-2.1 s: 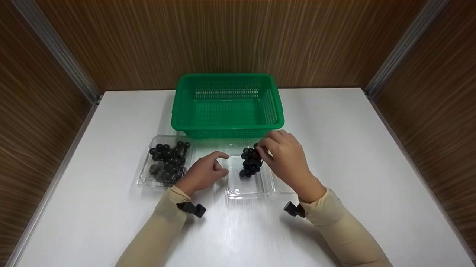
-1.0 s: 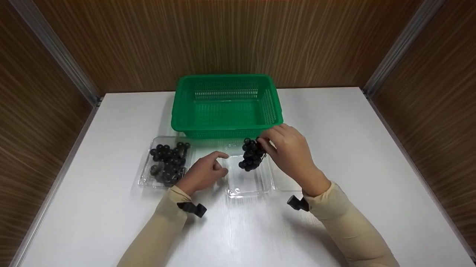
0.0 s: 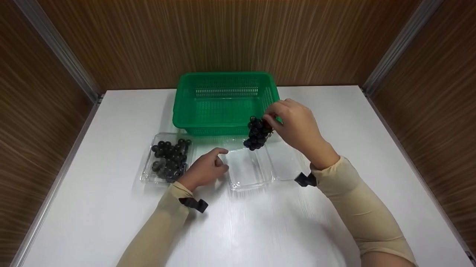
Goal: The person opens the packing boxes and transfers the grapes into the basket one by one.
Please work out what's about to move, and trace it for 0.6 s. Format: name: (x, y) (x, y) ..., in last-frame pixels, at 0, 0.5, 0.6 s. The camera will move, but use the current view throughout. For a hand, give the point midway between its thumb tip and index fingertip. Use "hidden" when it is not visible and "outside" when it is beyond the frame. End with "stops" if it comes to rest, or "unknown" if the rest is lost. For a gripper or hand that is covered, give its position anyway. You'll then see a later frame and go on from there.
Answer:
small bunch of dark grapes: (257, 133) (257, 122) (257, 118)
right hand: (270, 116) (268, 103) (268, 100)

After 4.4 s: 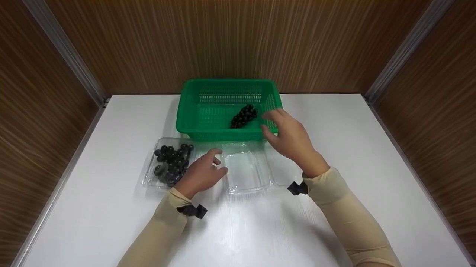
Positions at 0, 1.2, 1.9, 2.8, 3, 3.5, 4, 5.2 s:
clear plastic clamshell box: (264, 167) (264, 167) (264, 167) (262, 166) (264, 166) (278, 167) (288, 164) (301, 161)
clear plastic clamshell box: (170, 163) (170, 163) (171, 164) (185, 166) (200, 168) (218, 169) (231, 170) (238, 170)
large bunch of dark grapes: (173, 163) (173, 163) (180, 163) (191, 166) (203, 168) (220, 167) (231, 169) (236, 168)
left hand: (229, 157) (221, 151) (188, 145) (192, 157) (201, 160) (219, 164) (228, 166) (214, 182)
right hand: (267, 121) (248, 158) (239, 184) (243, 181) (245, 179) (247, 178) (247, 180) (242, 187)

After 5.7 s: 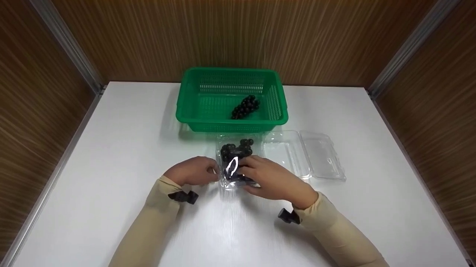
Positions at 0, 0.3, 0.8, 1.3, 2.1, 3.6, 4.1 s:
clear plastic clamshell box: (239, 161) (242, 159) (244, 158) (246, 157) (246, 157) stops
large bunch of dark grapes: (238, 158) (240, 157) (243, 154) (245, 153) (246, 154) stops
left hand: (223, 177) (226, 174) (230, 171) (233, 170) (233, 171) (235, 174) (236, 177)

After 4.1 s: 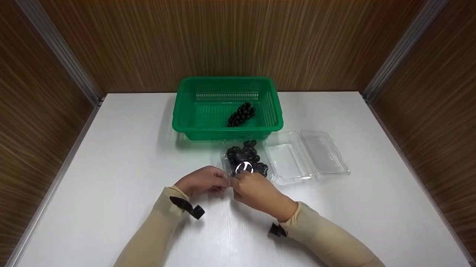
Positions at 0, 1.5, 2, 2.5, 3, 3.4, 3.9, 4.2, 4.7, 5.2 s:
left hand: (233, 184) (232, 179) (231, 179) (229, 179) (229, 180) (229, 180) (225, 180) stops
right hand: (241, 185) (242, 182) (241, 180) (244, 178) (244, 175) (244, 175) (247, 179) (252, 178) (272, 177) (282, 168)

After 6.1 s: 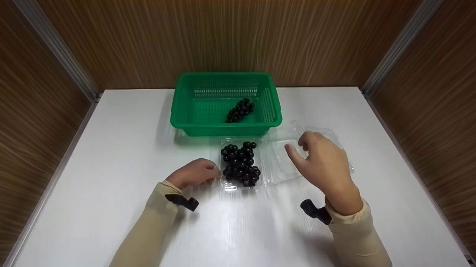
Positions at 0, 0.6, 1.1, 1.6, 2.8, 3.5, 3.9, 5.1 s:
left hand: (222, 176) (222, 175) (219, 160) (220, 159) (221, 169) stops
right hand: (297, 147) (271, 165) (262, 176) (263, 179) (252, 167) (254, 166) stops

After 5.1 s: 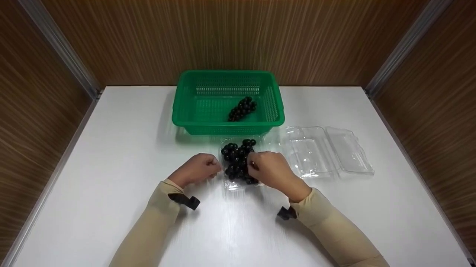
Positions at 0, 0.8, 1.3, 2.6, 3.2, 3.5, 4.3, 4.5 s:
right hand: (258, 165) (259, 165) (258, 164) (258, 161) (259, 158) stops

